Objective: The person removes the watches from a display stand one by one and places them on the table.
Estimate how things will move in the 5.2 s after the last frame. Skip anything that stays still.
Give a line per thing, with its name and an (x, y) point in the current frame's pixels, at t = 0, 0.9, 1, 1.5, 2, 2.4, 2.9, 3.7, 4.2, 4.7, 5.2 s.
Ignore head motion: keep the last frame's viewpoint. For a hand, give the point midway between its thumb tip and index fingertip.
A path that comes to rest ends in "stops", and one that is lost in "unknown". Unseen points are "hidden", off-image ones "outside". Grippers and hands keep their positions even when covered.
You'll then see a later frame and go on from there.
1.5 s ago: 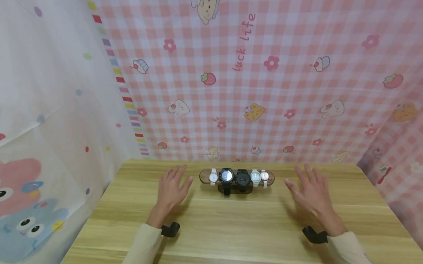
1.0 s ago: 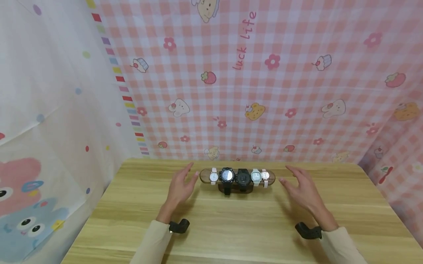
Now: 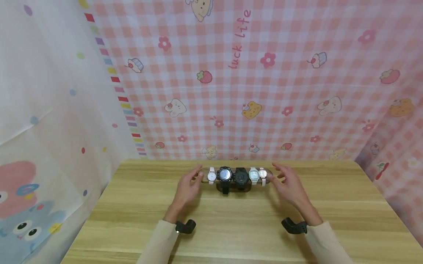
rose-gold watch with pale strap: (263, 175) (263, 175) (263, 175) (263, 175) (263, 174) (265, 174) (270, 174) (278, 177) (283, 185) (284, 194) (282, 206)
right hand: (267, 168) (260, 170) (260, 170) (259, 169) (259, 169) (261, 169) (266, 168) (272, 171) (277, 177) (276, 187) (274, 198)

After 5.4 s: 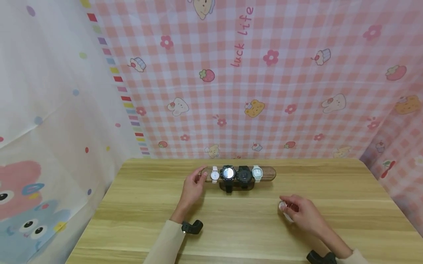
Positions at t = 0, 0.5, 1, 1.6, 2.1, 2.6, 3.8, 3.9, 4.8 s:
rose-gold watch with pale strap: (283, 208) (277, 211) (275, 213) (276, 213) (281, 215) stops
right hand: (275, 199) (269, 203) (268, 206) (267, 204) (271, 188) (268, 171) (255, 167) stops

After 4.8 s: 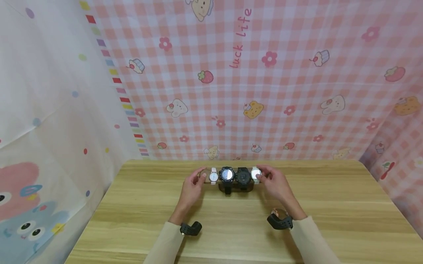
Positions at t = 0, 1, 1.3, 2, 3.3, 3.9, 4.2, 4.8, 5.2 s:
pale mint digital watch: (256, 175) (263, 174) (266, 174) (273, 174) (276, 182) (265, 192) (261, 197) (256, 207) (254, 210)
right hand: (254, 169) (260, 168) (264, 168) (270, 167) (272, 175) (261, 185) (256, 191) (252, 199) (249, 202)

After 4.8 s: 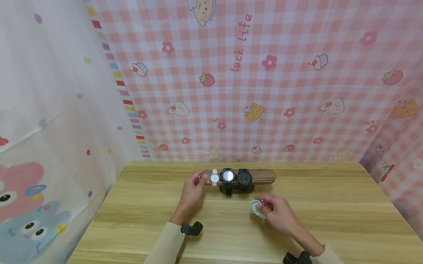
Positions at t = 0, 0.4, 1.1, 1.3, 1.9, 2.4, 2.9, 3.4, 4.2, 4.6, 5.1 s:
pale mint digital watch: (256, 208) (254, 211) (253, 215) (253, 215) (251, 216) (251, 216) (258, 217) stops
right hand: (252, 200) (250, 204) (247, 206) (246, 206) (245, 210) (244, 211) (248, 196) (247, 176) (239, 173) stops

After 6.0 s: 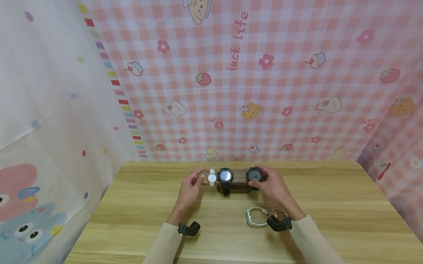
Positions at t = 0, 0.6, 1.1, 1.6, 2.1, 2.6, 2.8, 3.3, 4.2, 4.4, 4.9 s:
black digital sports watch: (254, 176) (264, 176) (268, 176) (275, 174) (262, 177) (243, 193) (238, 198) (233, 206) (232, 210) stops
right hand: (250, 172) (258, 172) (262, 172) (268, 169) (256, 173) (237, 188) (232, 193) (227, 199) (225, 204) (226, 204) (225, 207)

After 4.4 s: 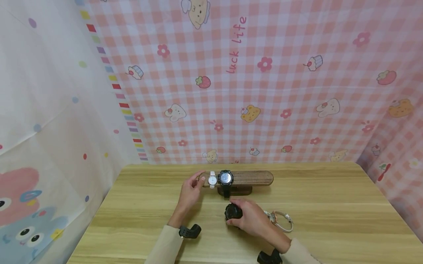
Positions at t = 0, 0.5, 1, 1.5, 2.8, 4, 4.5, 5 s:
right hand: (226, 206) (226, 209) (224, 211) (223, 211) (262, 170) stops

